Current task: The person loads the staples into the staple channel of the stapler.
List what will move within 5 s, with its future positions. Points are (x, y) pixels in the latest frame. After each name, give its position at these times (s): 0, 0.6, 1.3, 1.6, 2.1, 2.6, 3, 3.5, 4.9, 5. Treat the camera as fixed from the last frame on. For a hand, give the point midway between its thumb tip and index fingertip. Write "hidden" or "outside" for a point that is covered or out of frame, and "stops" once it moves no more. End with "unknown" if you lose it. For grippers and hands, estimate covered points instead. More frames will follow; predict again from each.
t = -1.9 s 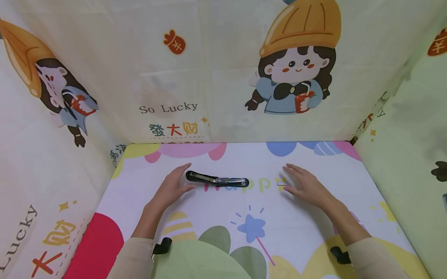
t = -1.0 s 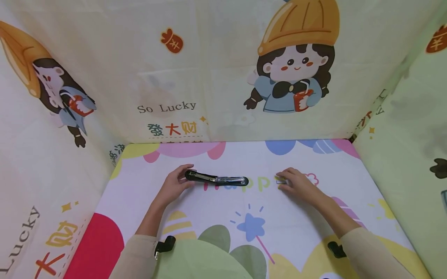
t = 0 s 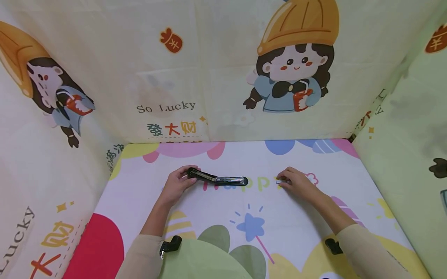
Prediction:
silver staple strip: (279, 181) (278, 180) (265, 177) (255, 177) (245, 176) (233, 176) (225, 178) stops
right hand: (279, 184) (279, 182) (266, 180) (256, 179) (244, 179) (232, 179) (225, 180) stops

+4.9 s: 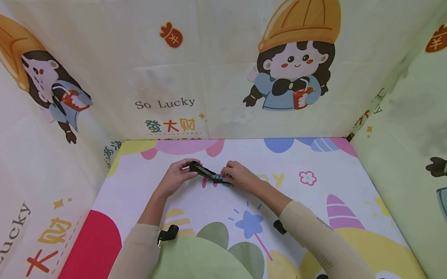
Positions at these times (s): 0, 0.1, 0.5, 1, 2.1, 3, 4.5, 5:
black stapler: (216, 177) (216, 177) (216, 178) (216, 178) (217, 178) (217, 178) (223, 178) (227, 178)
left hand: (197, 169) (197, 169) (197, 169) (198, 170) (197, 170) (198, 170) (209, 168) (221, 169)
right hand: (221, 180) (222, 180) (222, 180) (222, 181) (231, 182) (236, 181) (243, 182) (243, 183)

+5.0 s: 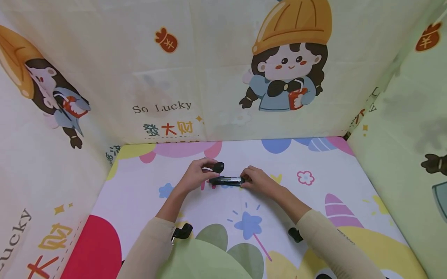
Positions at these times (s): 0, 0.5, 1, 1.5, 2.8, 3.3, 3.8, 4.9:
left hand: (218, 171) (225, 172) (232, 174) (234, 176) (238, 180) (238, 181) (237, 180) (225, 171)

